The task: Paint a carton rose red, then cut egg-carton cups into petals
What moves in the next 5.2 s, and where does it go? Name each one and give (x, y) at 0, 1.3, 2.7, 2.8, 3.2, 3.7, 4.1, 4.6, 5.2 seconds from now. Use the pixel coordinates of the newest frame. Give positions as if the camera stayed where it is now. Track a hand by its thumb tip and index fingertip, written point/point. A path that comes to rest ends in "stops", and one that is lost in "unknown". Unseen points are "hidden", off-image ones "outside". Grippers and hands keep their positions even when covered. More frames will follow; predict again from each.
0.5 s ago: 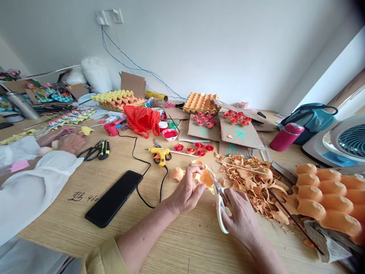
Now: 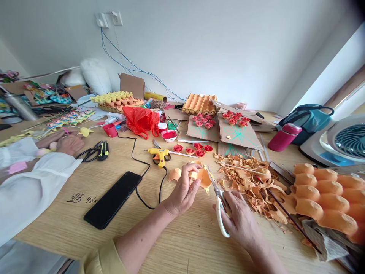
orange egg-carton cup: (204, 178) (204, 179) (205, 182) (204, 181) (203, 180) (206, 186) (205, 181) (205, 173) (199, 165)
left hand: (197, 179)/(198, 173) (200, 177)/(201, 170) (204, 176)/(200, 177) (203, 175)/(199, 177) (201, 171)/(198, 175) (206, 180)/(202, 181) (201, 174)/(204, 174) (208, 181)/(205, 168) (196, 168)/(196, 164)

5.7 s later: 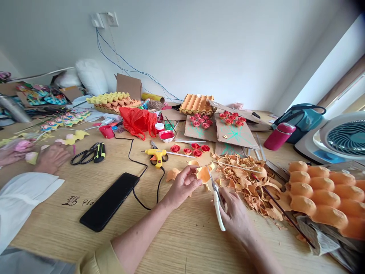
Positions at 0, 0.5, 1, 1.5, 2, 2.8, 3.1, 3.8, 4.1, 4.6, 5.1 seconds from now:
left hand: (204, 179)/(201, 171) (203, 180)/(201, 174) (200, 177)/(200, 173) (202, 181)/(202, 176) (195, 173)/(198, 169) (199, 175)/(202, 173) (205, 183)/(206, 170) (199, 176)/(203, 170) (195, 171)/(197, 165) (202, 178)/(205, 172) (201, 178)/(206, 172)

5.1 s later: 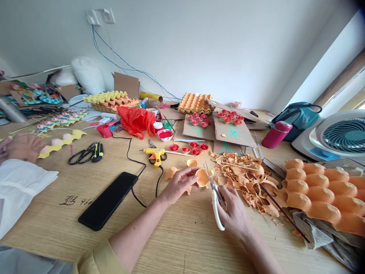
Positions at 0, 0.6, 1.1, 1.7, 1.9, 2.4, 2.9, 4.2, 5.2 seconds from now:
left hand: (199, 176)/(204, 170) (194, 170)/(198, 169) (198, 175)/(204, 174) (196, 171)/(200, 173) (196, 172)/(200, 173) (198, 175)/(202, 177) (195, 172)/(202, 175) (204, 183)/(196, 167) (209, 190)/(192, 176)
right hand: (212, 198)/(220, 204) (210, 200)/(220, 208) (212, 198)/(219, 205) (210, 200)/(219, 208) (210, 199)/(218, 208) (210, 200)/(216, 206) (210, 199)/(218, 207) (210, 197)/(212, 199) (208, 200)/(212, 200)

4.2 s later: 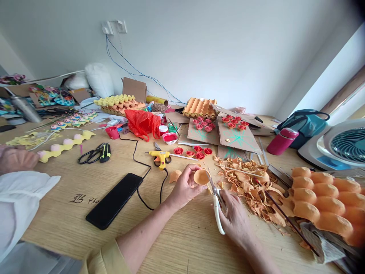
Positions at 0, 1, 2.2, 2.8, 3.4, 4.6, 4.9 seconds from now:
white-handled scissors: (216, 195) (215, 197) (219, 196) (219, 196) (220, 196) (217, 196) (209, 200)
orange egg-carton cup: (201, 177) (202, 185) (203, 184) (205, 185) (206, 182) (186, 162) (184, 163)
left hand: (209, 187)/(201, 171) (213, 194)/(197, 180) (212, 194)/(201, 176) (213, 195)/(205, 178) (211, 192)/(205, 176) (186, 165)/(185, 156) (183, 164)/(184, 156)
right hand: (214, 202)/(216, 204) (212, 204)/(216, 205) (217, 204)/(225, 212) (217, 205)/(225, 210) (217, 203)/(227, 213) (217, 202)/(223, 210) (211, 203)/(216, 208)

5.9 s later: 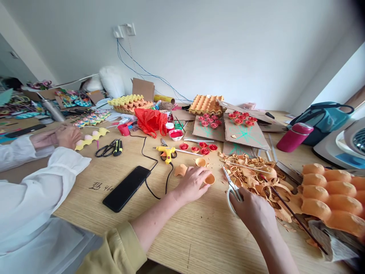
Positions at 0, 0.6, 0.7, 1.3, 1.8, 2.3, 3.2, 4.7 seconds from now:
orange egg-carton cup: (194, 183) (194, 183) (194, 181) (207, 170) (198, 171) (206, 185) (208, 179) (203, 171)
left hand: (208, 185)/(214, 174) (201, 180)/(203, 171) (198, 188)/(204, 178) (204, 165)/(210, 164) (199, 169)/(203, 169) (206, 181)/(213, 186) (208, 176)/(215, 179) (207, 184)/(216, 171)
right hand: (232, 192)/(238, 202) (232, 189)/(240, 200) (232, 189)/(241, 200) (229, 188)/(237, 200) (225, 189)/(233, 200) stops

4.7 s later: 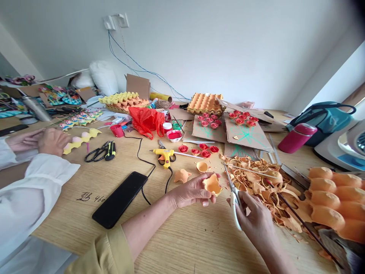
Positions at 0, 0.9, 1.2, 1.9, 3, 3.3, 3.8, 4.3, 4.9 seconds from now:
orange egg-carton cup: (212, 185) (210, 177) (215, 184) (217, 185) (217, 185) (217, 185) (214, 182) (216, 187) (214, 181)
left hand: (213, 195)/(220, 178) (208, 184)/(209, 170) (214, 192)/(215, 176) (217, 196)/(214, 177) (215, 193)/(214, 176) (214, 192)/(215, 176) (211, 188)/(211, 174) (214, 193)/(213, 180) (213, 191)/(210, 176)
right hand: (230, 200)/(239, 211) (227, 204)/(231, 204) (227, 204)/(230, 200) (230, 205)/(230, 200) (231, 207)/(234, 207) (229, 205)/(238, 211) stops

